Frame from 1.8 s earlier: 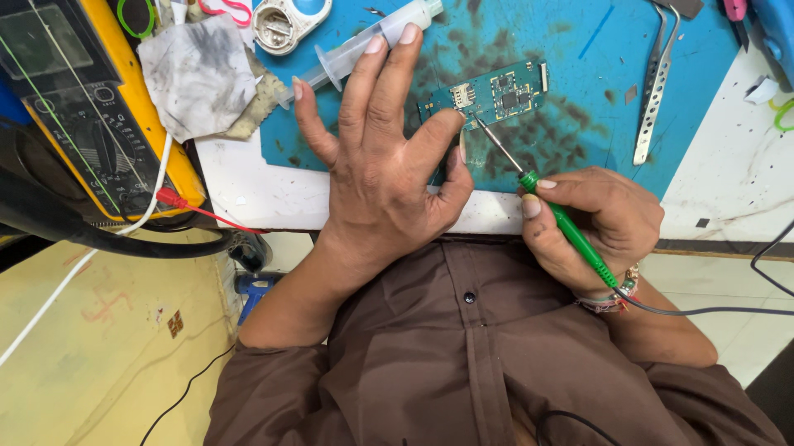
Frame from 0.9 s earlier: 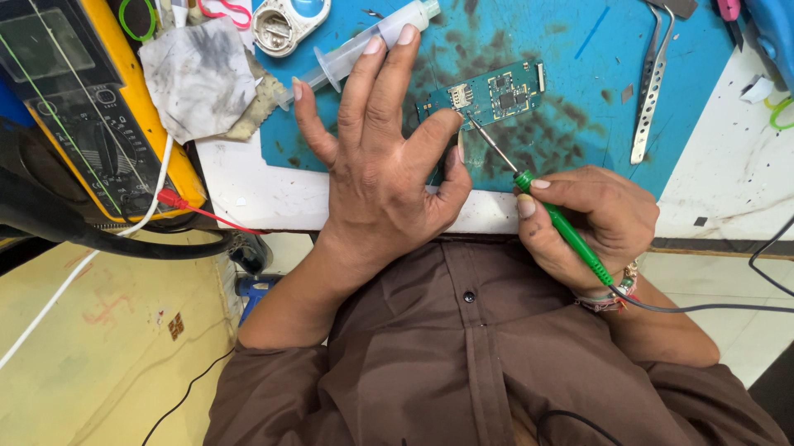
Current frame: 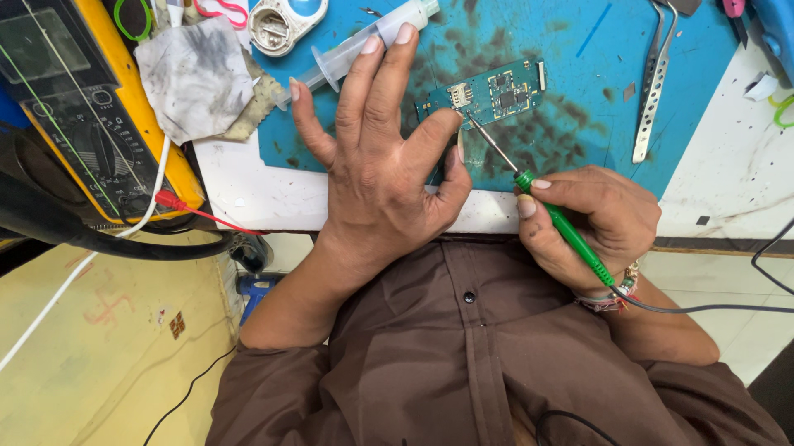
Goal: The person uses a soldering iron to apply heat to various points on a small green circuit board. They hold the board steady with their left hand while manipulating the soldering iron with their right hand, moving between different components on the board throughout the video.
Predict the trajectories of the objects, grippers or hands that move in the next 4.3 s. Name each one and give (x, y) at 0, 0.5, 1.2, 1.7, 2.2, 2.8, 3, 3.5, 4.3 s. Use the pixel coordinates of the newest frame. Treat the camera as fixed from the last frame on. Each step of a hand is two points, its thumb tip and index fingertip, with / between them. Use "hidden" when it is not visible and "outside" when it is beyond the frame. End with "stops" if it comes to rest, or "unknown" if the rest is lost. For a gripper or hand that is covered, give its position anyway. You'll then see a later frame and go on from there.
green soldering iron: (541, 201) (541, 201) (542, 202) (544, 201) (544, 202) (544, 200) (545, 202) (578, 195) (555, 200)
small green circuit board: (484, 93) (483, 93) (484, 92) (484, 92) (485, 92) (485, 92) (486, 91) (486, 97) (483, 118)
left hand: (457, 145)/(455, 126) (456, 146)/(454, 127) (456, 145)/(454, 126) (457, 146)/(455, 127) (457, 146)/(455, 127) (457, 145)/(455, 126) (457, 146)/(455, 127) (462, 148)/(457, 96) (453, 141)/(446, 108)
right hand: (523, 194)/(542, 184) (523, 193)/(541, 184) (523, 193)/(543, 183) (525, 192)/(544, 184) (526, 193)/(545, 184) (525, 192)/(543, 183) (528, 194)/(546, 184) (575, 198)/(588, 179) (538, 192)/(555, 180)

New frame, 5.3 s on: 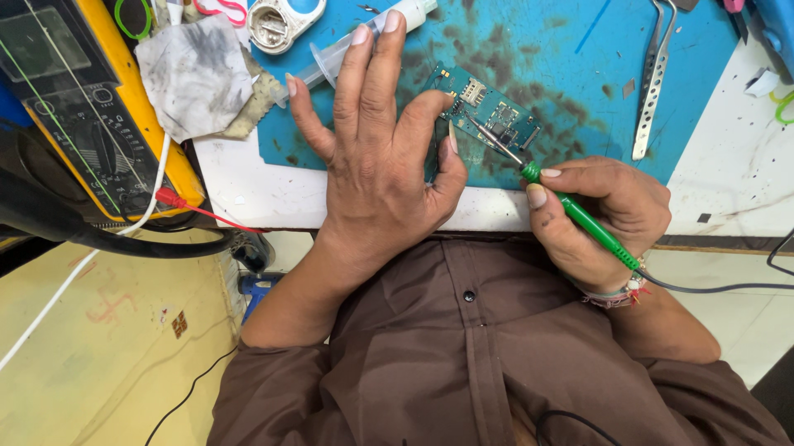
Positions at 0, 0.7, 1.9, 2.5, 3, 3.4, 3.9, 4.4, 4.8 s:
green soldering iron: (553, 193) (554, 196) (553, 195) (563, 195) (557, 193) (558, 192) (557, 193) (559, 192) (570, 161)
right hand: (537, 184)/(553, 176) (537, 186)/(554, 175) (535, 186)/(552, 175) (546, 186)/(562, 175) (543, 185)/(558, 177) (541, 186)/(558, 175) (541, 185)/(557, 178) (547, 183)/(562, 172) (540, 179)/(562, 144)

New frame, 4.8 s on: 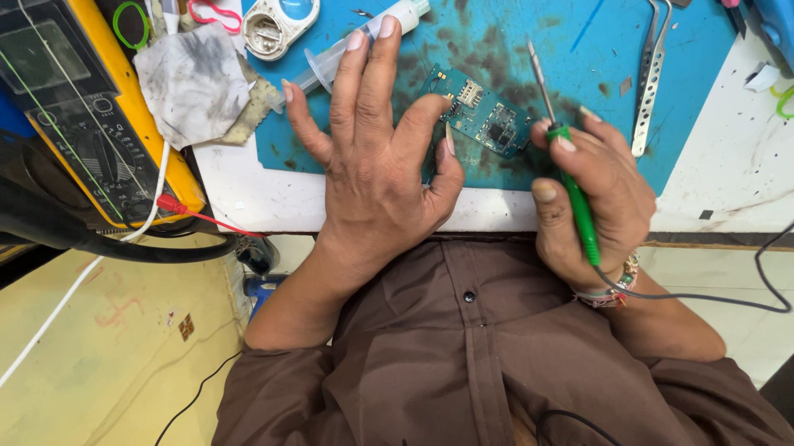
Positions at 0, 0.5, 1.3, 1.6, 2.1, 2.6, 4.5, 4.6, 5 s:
green soldering iron: (564, 159) (570, 185) (562, 196) stops
right hand: (536, 177)/(557, 142) (560, 190)/(572, 164) (544, 188)/(562, 179) stops

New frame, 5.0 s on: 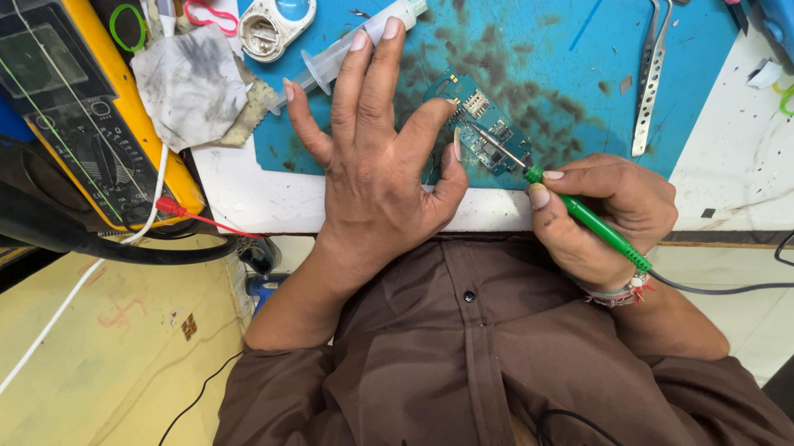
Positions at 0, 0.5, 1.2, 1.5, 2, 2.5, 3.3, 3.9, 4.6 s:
green soldering iron: (558, 195) (556, 193) (557, 195) (559, 195) (559, 196) (559, 197) (598, 193) (565, 196) (553, 198)
right hand: (540, 185)/(559, 176) (536, 184)/(554, 175) (537, 185)/(557, 175) (538, 185)/(558, 178) (540, 186)/(561, 177) (540, 185)/(559, 177) (594, 189)/(616, 169) (553, 186)/(572, 178) (534, 188)/(553, 179)

